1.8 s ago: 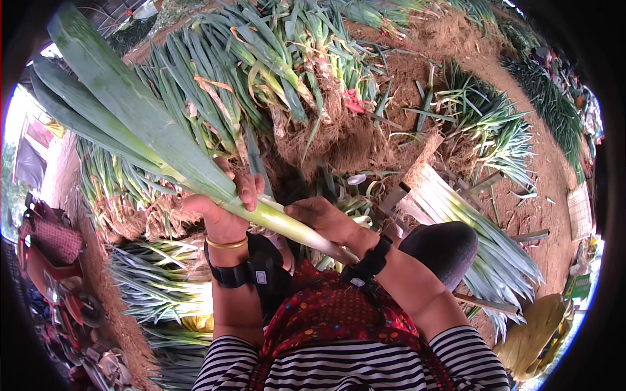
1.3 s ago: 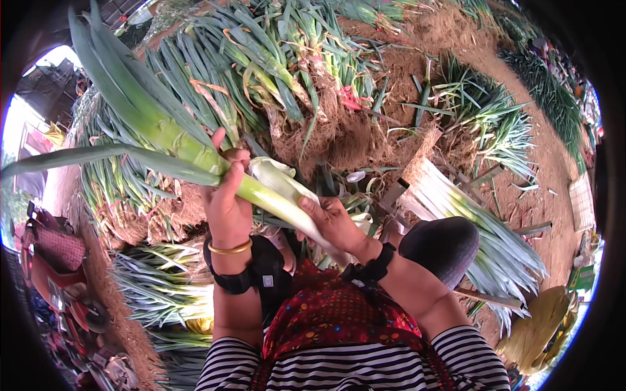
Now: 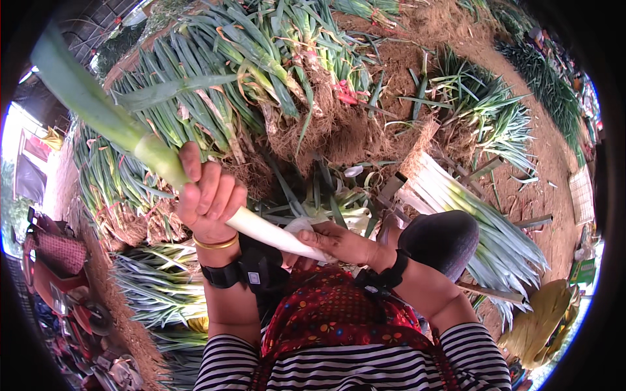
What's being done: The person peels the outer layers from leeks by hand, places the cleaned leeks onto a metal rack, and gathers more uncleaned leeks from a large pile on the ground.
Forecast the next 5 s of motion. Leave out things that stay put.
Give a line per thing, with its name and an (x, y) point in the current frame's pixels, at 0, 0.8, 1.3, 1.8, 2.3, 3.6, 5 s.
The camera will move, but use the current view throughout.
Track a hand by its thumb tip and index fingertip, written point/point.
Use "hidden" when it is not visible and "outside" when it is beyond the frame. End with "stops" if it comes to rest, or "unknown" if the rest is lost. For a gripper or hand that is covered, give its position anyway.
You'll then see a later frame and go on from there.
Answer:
thick leek with white stalk and green leaves: (171, 166) (151, 176) (134, 179) (117, 179) (162, 163) (162, 177) (216, 64)
pale crumpled leek peel: (298, 228) (333, 171) (327, 202) (322, 228) hidden hidden hidden
left hand: (184, 187)/(190, 171) (173, 165)/(182, 176) (154, 168)/(162, 179) (126, 167)/(138, 168) (168, 159)/(166, 150) (177, 169)/(189, 175) (239, 70)/(234, 73)
right hand: (300, 231)/(286, 242) (340, 169)/(338, 189) (297, 212)/(290, 191) (342, 252)/(322, 247) (262, 231)/(264, 196) (293, 203)/(290, 203) (430, 144)/(408, 113)

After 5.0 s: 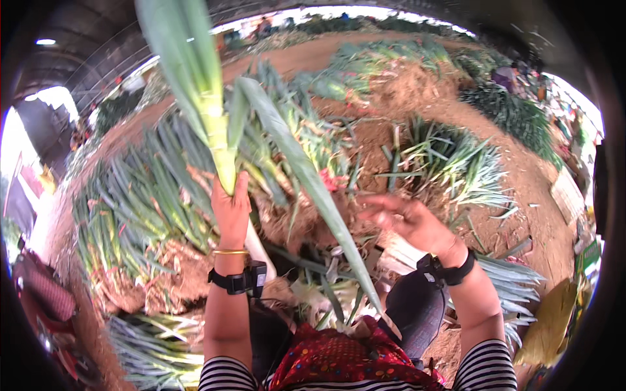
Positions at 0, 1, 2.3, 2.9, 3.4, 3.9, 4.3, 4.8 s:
thick leek with white stalk and green leaves: (225, 166) (515, 183) (450, 238) (447, 244) (445, 238) (447, 235) stops
left hand: (244, 173)/(238, 174) (490, 173)/(505, 153) (418, 252)/(419, 237) (418, 249)/(421, 236) (419, 236)/(418, 231) (421, 242)/(414, 237) (421, 242)/(420, 228) (418, 239)/(421, 228)
right hand: (381, 221)/(366, 200) (520, 211)/(526, 186) (471, 254)/(468, 242) (462, 259)/(461, 253) (461, 258)/(462, 255) (457, 252)/(457, 249) (456, 250)/(459, 243) (458, 255)/(461, 249)

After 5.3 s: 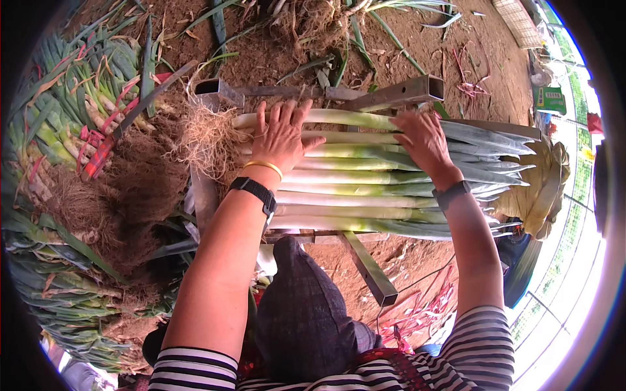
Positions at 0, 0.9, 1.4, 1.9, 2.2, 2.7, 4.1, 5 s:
thick leek with white stalk and green leaves: (367, 120) (368, 120) (368, 120) (375, 122) (384, 133) (372, 135) (373, 277) (373, 277)
long leek with white stalk and green leaves: (366, 138) (365, 141) (392, 152) (444, 246) (477, 250) (388, 207) hidden hidden
left hand: (320, 137)/(306, 99) (318, 145)/(309, 131) (371, 209)/(379, 211) (334, 142)/(327, 108) (342, 142)/(331, 117) (342, 150)/(329, 123) outside outside
right hand: (400, 134)/(398, 117) (392, 151)/(380, 131) (402, 162)/(404, 142) (465, 232)/(476, 207) (494, 256)/(515, 232) (396, 162)/(395, 140) unknown

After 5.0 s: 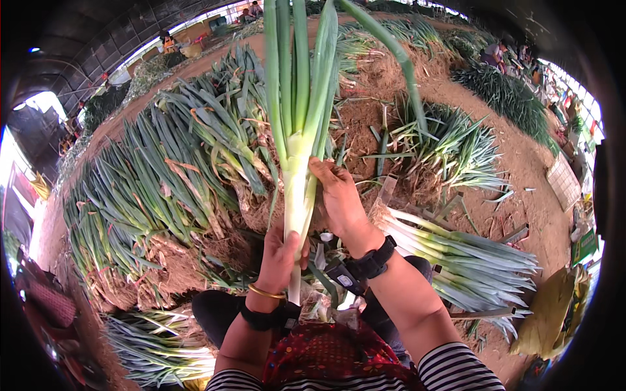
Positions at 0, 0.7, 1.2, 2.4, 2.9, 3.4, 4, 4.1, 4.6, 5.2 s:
long leek with white stalk and green leaves: (296, 171) (264, 173) (209, 194) (127, 258) (108, 280) (112, 254) (139, 240) (134, 236) (128, 215) (126, 202)
long outer leek leaf with pale sheath: (317, 161) (300, 177) (309, 183) (370, 177) (404, 167) (268, 241) stops
left hand: (290, 223)/(307, 228) (278, 237)/(265, 208) (258, 229)/(250, 223) (146, 244)/(144, 249) (120, 265)/(120, 266) (133, 237)/(132, 242) (161, 231)/(159, 234) (162, 230)/(158, 232) (168, 223)/(161, 220) (160, 225)/(157, 217)
right hand: (316, 157)/(303, 167) (297, 176)/(291, 190) (313, 171)/(313, 184) (379, 167)/(372, 169) (415, 158)/(408, 159) (264, 258)/(262, 227) (274, 270)/(267, 251) (275, 269)/(267, 254) (279, 266)/(273, 269) (283, 278)/(271, 287)

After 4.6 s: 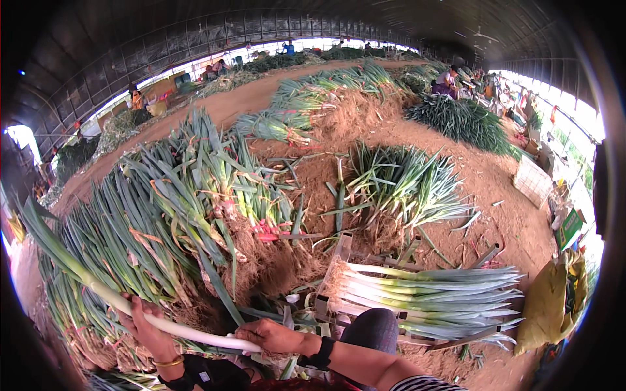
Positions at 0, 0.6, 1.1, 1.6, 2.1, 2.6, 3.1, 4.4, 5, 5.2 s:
long leek with white stalk and green leaves: (98, 286) (95, 275) (95, 292) (114, 275) (333, 226) (455, 281) (401, 315) (382, 311) stops
left hand: (133, 298)/(127, 294) (126, 301)/(122, 292) (126, 311)/(123, 308) (146, 295)/(141, 293) (323, 275)/(324, 265) (372, 280)/(373, 267) (320, 292)/(326, 278) (246, 318)/(246, 307) (253, 298)/(250, 288) (242, 286)/(239, 276)
right hand: (240, 335)/(236, 337) (244, 345)/(236, 353) (246, 350)/(246, 354) (271, 364)/(262, 355) (342, 286)/(316, 275) (479, 285)/(476, 277) (413, 330)/(412, 322) (403, 285)/(404, 275) (408, 279)/(408, 271) (397, 259)/(396, 257)

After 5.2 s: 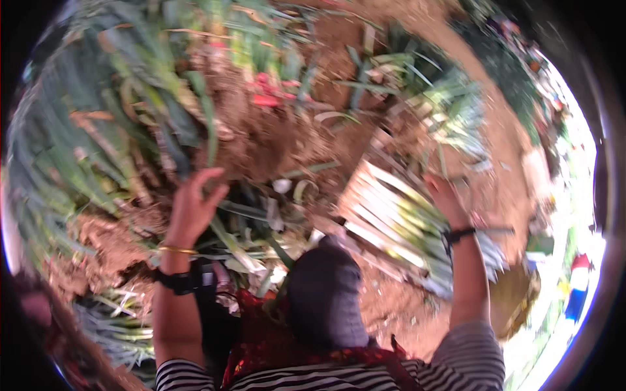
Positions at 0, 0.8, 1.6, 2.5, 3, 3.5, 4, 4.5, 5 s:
left hand: (229, 186)/(225, 168) (232, 196)/(232, 180) (235, 197)/(235, 180) (218, 172)/(211, 156) (190, 162)/(183, 145) (177, 162)/(170, 147) (169, 160)/(164, 148) (147, 164)/(150, 161) (140, 203)/(136, 208)
right hand: (432, 186)/(430, 182) (368, 199)/(374, 194) (379, 189)/(390, 174) (358, 105)/(355, 100) (226, 118)/(226, 93) (216, 112)/(222, 81) (343, 170)/(343, 155) (453, 275)/(454, 258) (369, 313)/(368, 297)

